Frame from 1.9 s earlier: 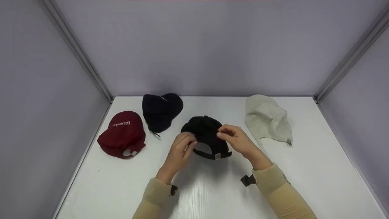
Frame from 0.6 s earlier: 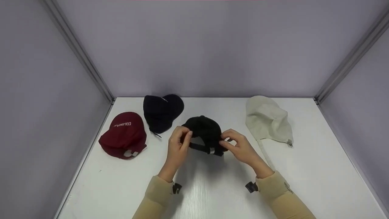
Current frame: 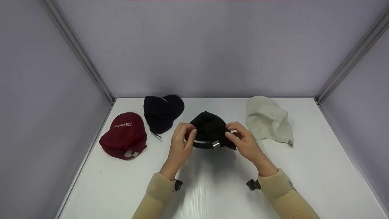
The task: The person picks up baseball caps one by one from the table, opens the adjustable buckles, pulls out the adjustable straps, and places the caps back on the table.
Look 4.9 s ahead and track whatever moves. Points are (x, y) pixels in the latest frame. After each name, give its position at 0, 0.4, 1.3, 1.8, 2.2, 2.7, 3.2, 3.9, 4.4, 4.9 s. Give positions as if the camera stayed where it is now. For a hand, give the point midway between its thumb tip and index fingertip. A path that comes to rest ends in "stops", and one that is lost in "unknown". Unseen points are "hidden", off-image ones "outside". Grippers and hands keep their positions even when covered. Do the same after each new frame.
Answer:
black baseball cap with white R logo: (210, 129) (211, 128) (209, 130) (209, 130) (208, 131) (214, 148) (213, 155) (214, 163) stops
left hand: (195, 130) (212, 136) (217, 146) (210, 140) (208, 139) (209, 131) (209, 128) (214, 134) (213, 133) (207, 129)

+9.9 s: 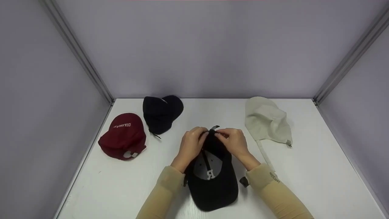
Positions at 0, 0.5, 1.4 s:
left hand: (208, 131) (205, 131) (194, 136)
right hand: (215, 132) (219, 131) (223, 129)

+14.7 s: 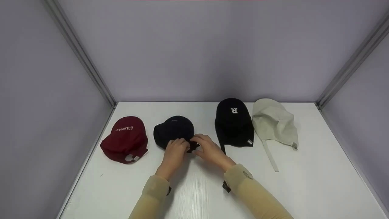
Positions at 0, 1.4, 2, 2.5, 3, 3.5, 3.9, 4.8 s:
dark navy baseball cap: (174, 133) (194, 142) (201, 153) (202, 155) (200, 153) (199, 156) (200, 163) (201, 164)
left hand: (187, 148) (194, 148) (189, 148) (191, 145) (190, 133) (188, 134) (190, 135) (209, 138)
right hand: (191, 146) (212, 145) (213, 141) (213, 138) (215, 137) (214, 137) (214, 141) (212, 141)

